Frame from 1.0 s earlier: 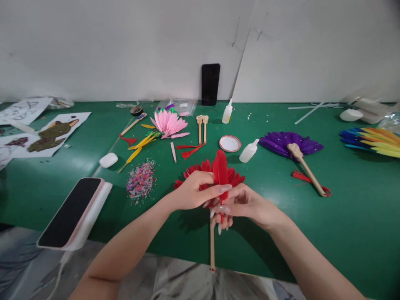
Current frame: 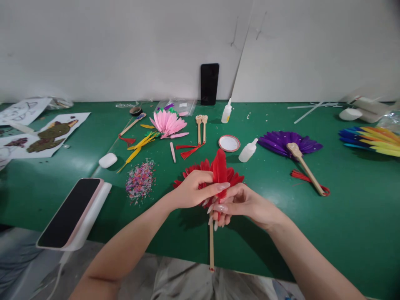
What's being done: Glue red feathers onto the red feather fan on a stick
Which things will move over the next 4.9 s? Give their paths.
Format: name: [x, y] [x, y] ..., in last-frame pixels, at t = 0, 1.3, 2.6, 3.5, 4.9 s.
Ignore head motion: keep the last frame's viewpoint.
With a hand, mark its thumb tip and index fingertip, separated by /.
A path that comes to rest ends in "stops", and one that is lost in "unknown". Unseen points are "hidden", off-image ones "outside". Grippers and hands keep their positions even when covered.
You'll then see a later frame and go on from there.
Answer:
single red feather: [220, 171] [219, 170] [212, 160] [211, 160] [214, 160]
left hand: [227, 186]/[219, 200] [227, 184]/[215, 198] [221, 170]/[213, 185] [221, 170]/[213, 184] [223, 172]/[216, 185]
right hand: [217, 209]/[213, 214] [217, 214]/[213, 214] [218, 189]/[215, 206] [220, 189]/[221, 204] [217, 192]/[219, 201]

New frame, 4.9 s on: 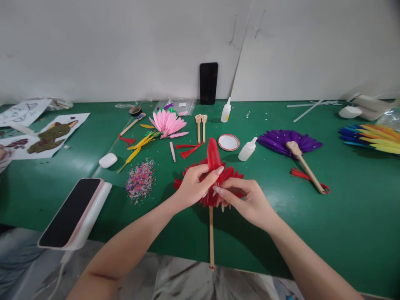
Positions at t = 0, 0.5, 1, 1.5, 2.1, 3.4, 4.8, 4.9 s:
single red feather: [214, 159] [211, 157] [214, 159] [212, 158] [207, 150] [228, 152] [230, 158] [229, 158]
left hand: [223, 170]/[216, 183] [219, 167]/[212, 182] [222, 170]/[215, 183] [221, 169]/[214, 182] [216, 164]/[212, 173] [223, 180]/[227, 180] [223, 182]/[222, 185] [222, 181]/[221, 184]
right hand: [217, 190]/[219, 200] [222, 186]/[220, 199] [221, 191]/[221, 201] [222, 184]/[221, 200] [218, 189]/[216, 199] stops

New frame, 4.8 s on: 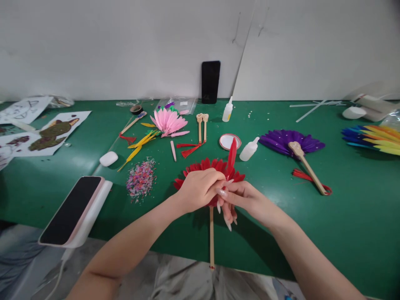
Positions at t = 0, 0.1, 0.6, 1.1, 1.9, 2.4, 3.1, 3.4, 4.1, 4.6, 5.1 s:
single red feather: [232, 158] [231, 158] [234, 166] [225, 156] [221, 160] [217, 162] [205, 160] [229, 143] [217, 149] [209, 160] [212, 160]
left hand: [224, 182]/[223, 185] [223, 181]/[222, 184] [232, 200]/[216, 198] [227, 183]/[220, 189] [227, 191]/[217, 201] [232, 186]/[220, 201] [228, 181]/[217, 197] [215, 170]/[204, 189] [173, 159]/[164, 173] [186, 176]/[184, 174] [224, 159]/[212, 175]
right hand: [219, 191]/[220, 208] [219, 191]/[218, 207] [217, 207]/[225, 227] [223, 194]/[231, 208] [223, 206]/[240, 223] [224, 205]/[243, 229] [225, 192]/[226, 211] [238, 177]/[235, 198] [236, 184]/[232, 207] [227, 191]/[220, 213] [219, 191]/[219, 188]

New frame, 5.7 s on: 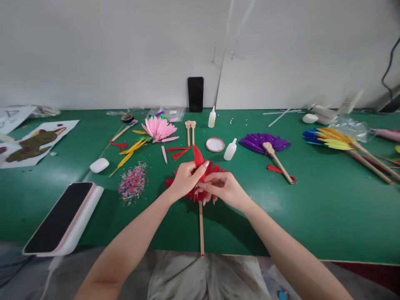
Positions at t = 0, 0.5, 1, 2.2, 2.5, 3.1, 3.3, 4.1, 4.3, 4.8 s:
single red feather: [199, 162] [198, 161] [198, 161] [190, 156] [192, 158] [197, 160] [195, 159] [188, 156] stops
left hand: [209, 164]/[200, 179] [207, 163]/[202, 178] [207, 162]/[199, 177] [200, 155]/[194, 172] [204, 158]/[197, 175] [208, 162]/[200, 177] [206, 161]/[200, 175] [199, 156]/[193, 172] [201, 158]/[193, 173] [196, 155]/[190, 172]
right hand: [199, 185]/[201, 189] [202, 183]/[201, 191] [200, 185]/[205, 191] [211, 173]/[210, 180] [206, 178]/[205, 181] [206, 181]/[210, 192] [209, 176]/[213, 188] [204, 180]/[205, 183] [206, 180]/[208, 186] [213, 174]/[211, 178]

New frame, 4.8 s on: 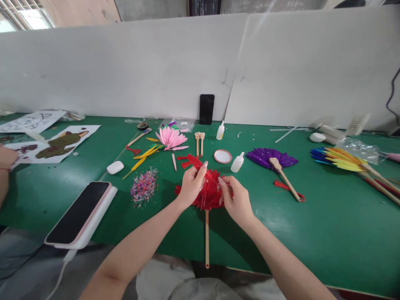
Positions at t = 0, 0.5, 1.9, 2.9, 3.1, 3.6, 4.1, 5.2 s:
single red feather: [198, 164] [194, 164] [198, 165] [197, 163] [193, 160] [168, 151] [172, 155] [180, 160]
left hand: [207, 164]/[200, 180] [204, 162]/[198, 177] [208, 165]/[201, 179] [209, 166]/[201, 179] [201, 160]/[196, 173] [174, 147]/[173, 159] [182, 150]/[180, 155] [193, 159]/[189, 155]
right hand: [221, 183]/[220, 187] [225, 181]/[223, 187] [217, 186]/[215, 191] [213, 185]/[213, 189] [214, 184]/[215, 190] [205, 190]/[211, 196] [147, 189]/[141, 177] [209, 255]/[206, 215]

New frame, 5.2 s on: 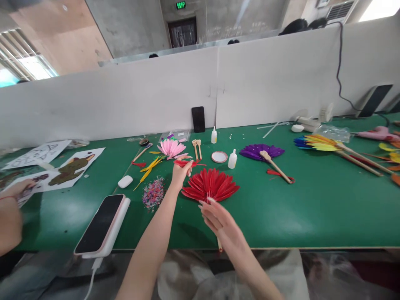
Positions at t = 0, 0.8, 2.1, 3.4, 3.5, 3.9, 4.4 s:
single red feather: [183, 164] [181, 165] [189, 180] [189, 181] [189, 181] [191, 182] [193, 182]
left hand: [194, 161]/[191, 159] [192, 163]/[189, 160] [199, 184]/[194, 181] [199, 185]/[194, 179] [199, 185]/[194, 179] [200, 185]/[196, 181] [203, 186]/[198, 181]
right hand: [219, 231]/[212, 200] [255, 220]/[255, 199] [207, 216]/[205, 192] unknown

